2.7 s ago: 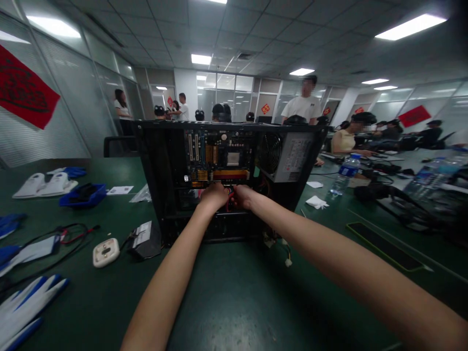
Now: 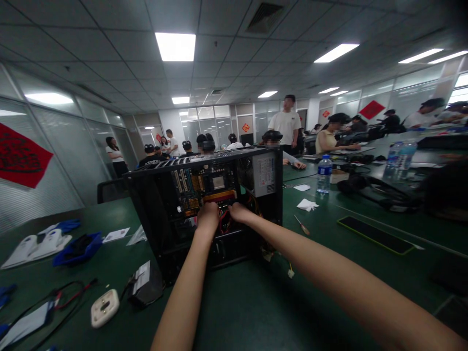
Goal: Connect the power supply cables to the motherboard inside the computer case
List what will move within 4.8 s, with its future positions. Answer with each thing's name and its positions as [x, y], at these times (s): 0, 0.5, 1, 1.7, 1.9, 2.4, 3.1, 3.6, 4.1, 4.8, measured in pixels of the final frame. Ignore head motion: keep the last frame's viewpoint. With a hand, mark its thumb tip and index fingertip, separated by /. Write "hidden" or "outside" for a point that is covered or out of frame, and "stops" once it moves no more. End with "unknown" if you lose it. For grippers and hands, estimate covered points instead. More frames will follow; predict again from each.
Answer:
left hand: [217, 210]/[217, 213] [215, 212]/[218, 213] [216, 211]/[219, 212] [216, 210]/[217, 214] [216, 210]/[217, 213] [219, 210]/[217, 210] [224, 214]/[227, 215] [226, 222]/[227, 225] [227, 216]/[229, 221] [201, 184]/[203, 191]
right hand: [228, 209]/[227, 216] [232, 211]/[229, 213] [231, 211]/[229, 211] [231, 208]/[230, 212] [229, 208]/[229, 213] [228, 208]/[228, 212] [225, 208]/[225, 213] [227, 218]/[226, 221] [231, 226]/[231, 225] [226, 189]/[229, 207]

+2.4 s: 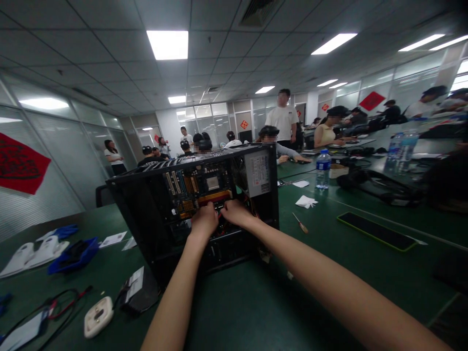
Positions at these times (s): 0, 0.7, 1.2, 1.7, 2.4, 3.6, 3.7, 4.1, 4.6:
multicolored power cable bundle with black connector: [219, 213] [222, 215] [223, 219] [224, 222] [210, 215] [218, 197] [216, 196] [218, 197] [219, 199]
left hand: [214, 212]/[213, 211] [219, 215]/[222, 216] [221, 223]/[223, 226] [223, 218]/[225, 222] [192, 186]/[195, 193] [217, 191]/[212, 207] [215, 191]/[213, 200] [212, 194]/[214, 191] [210, 195]/[207, 188]
right hand: [223, 210]/[224, 213] [221, 209]/[221, 215] [223, 220]/[222, 223] [227, 228]/[227, 226] [219, 190]/[223, 209] [209, 203]/[215, 211] [210, 202]/[214, 209] [220, 189]/[226, 205] [219, 193]/[219, 205]

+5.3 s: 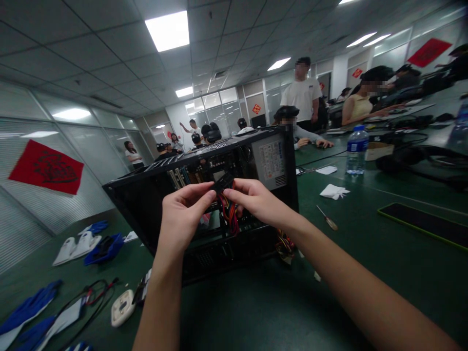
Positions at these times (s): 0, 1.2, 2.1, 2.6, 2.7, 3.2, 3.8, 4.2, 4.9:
multicolored power cable bundle with black connector: [226, 199] [225, 191] [230, 189] [230, 192] [228, 193] [232, 195] [234, 201] [229, 212] [233, 215]
left hand: [219, 193]/[213, 185] [226, 193]/[213, 172] [233, 192]/[218, 166] [232, 193]/[217, 168] [229, 193]/[217, 169] [231, 194]/[230, 185] [230, 196]/[233, 197] [224, 204]/[228, 209] [224, 213]/[225, 218]
right hand: [222, 193]/[221, 199] [222, 185]/[227, 197] [231, 177]/[227, 185] [228, 181]/[227, 191] [227, 182]/[226, 193] [231, 177]/[232, 191] [232, 184]/[238, 198] [231, 197]/[232, 204] [238, 203]/[241, 208]

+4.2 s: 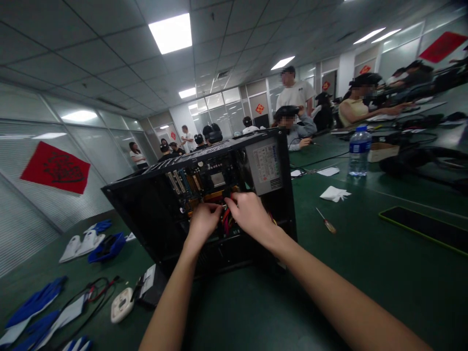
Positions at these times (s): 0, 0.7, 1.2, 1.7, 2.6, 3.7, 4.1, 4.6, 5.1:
left hand: [221, 206]/[225, 211] [222, 214]/[222, 219] [221, 213]/[219, 218] [223, 213]/[221, 219] [222, 213]/[223, 218] [222, 212]/[221, 218] [227, 206]/[226, 208] [236, 210]/[237, 222] [230, 215]/[227, 224]
right hand: [227, 199]/[228, 206] [235, 205]/[238, 210] [234, 205]/[235, 209] [233, 206]/[235, 210] [232, 208]/[233, 213] [229, 211]/[234, 219] [230, 202]/[233, 212] [233, 199]/[234, 209] [237, 207]/[237, 208]

